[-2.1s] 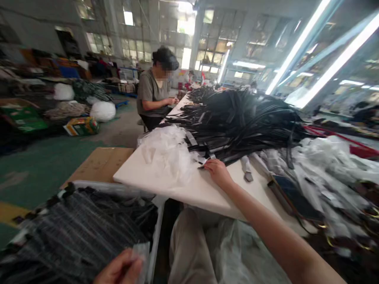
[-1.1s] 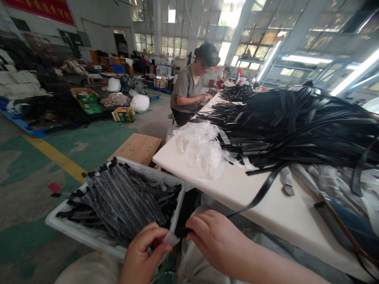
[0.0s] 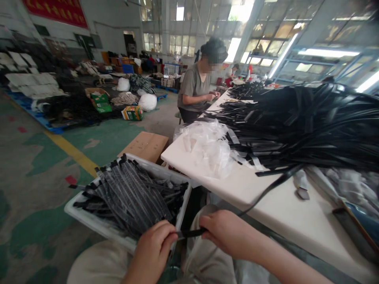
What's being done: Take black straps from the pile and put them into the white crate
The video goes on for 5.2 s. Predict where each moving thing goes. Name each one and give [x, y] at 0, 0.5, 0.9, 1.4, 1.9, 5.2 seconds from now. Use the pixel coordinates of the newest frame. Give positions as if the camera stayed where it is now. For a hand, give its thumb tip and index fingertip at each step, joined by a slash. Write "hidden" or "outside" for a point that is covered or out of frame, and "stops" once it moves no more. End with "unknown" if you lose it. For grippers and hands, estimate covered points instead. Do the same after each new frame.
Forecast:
black strap: [256, 202] [233, 217] [212, 229] [196, 228] [181, 234] hidden
clear plastic sleeve: [174, 237] [173, 234] [139, 237] [148, 236] [176, 243] hidden
left hand: [176, 233]/[179, 242] [170, 234]/[175, 240] [172, 235]/[178, 242] [169, 227]/[172, 239] [175, 229]/[178, 241] unknown
right hand: [202, 239]/[204, 234] [209, 229]/[213, 234] [207, 234]/[211, 237] [218, 226]/[221, 234] [215, 230]/[219, 241] [260, 174]/[267, 164]

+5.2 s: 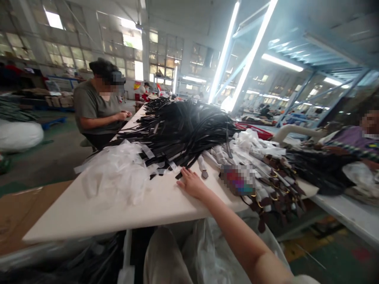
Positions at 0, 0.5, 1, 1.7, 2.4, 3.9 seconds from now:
black strap: [195, 158] [197, 172] [181, 210] [177, 217] [173, 220] outside
right hand: [177, 181]/[181, 169] [185, 219]/[181, 203] outside outside outside outside

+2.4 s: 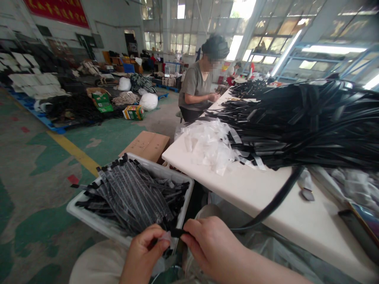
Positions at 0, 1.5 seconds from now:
black strap: [272, 205] [205, 234]
clear plastic sleeve: [164, 239] [127, 253]
left hand: [169, 237]/[167, 246] [173, 235]/[179, 244]
right hand: [186, 237]/[189, 243] [210, 232]/[215, 243]

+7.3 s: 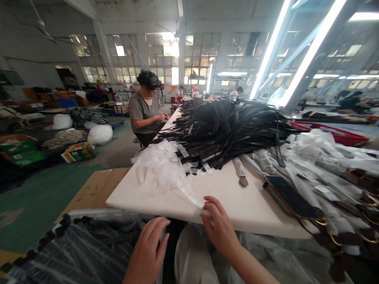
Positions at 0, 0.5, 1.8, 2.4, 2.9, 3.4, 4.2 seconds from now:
clear plastic sleeve: [188, 193] [194, 196] hidden hidden outside outside outside
black strap: hidden hidden hidden [213, 155] [193, 240] [180, 240] [183, 247]
left hand: [166, 235]/[169, 225] [181, 206]/[182, 193] unknown

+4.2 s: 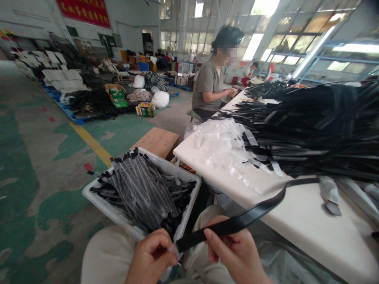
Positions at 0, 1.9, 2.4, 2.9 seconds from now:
clear plastic sleeve: [172, 252] [148, 244] [151, 246] [154, 248]
black strap: [252, 215] [246, 262] [223, 264] [213, 257]
left hand: [177, 254]/[171, 261] [194, 255]/[189, 260] [209, 265]/[202, 261] [212, 262]/[202, 256]
right hand: [206, 229]/[203, 237] [208, 264]/[202, 261] [224, 263]/[220, 269] [218, 248]/[219, 257]

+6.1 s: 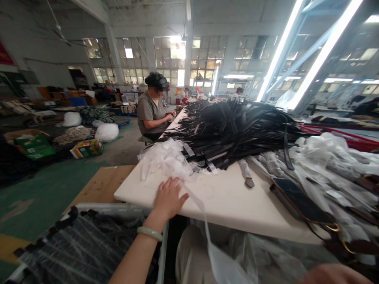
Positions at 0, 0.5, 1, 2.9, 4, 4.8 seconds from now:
clear plastic sleeve: hidden [162, 276] outside hidden outside outside
black strap: hidden hidden hidden hidden [226, 168] [193, 217]
left hand: [186, 195]/[183, 185] [162, 218]/[164, 209] unknown

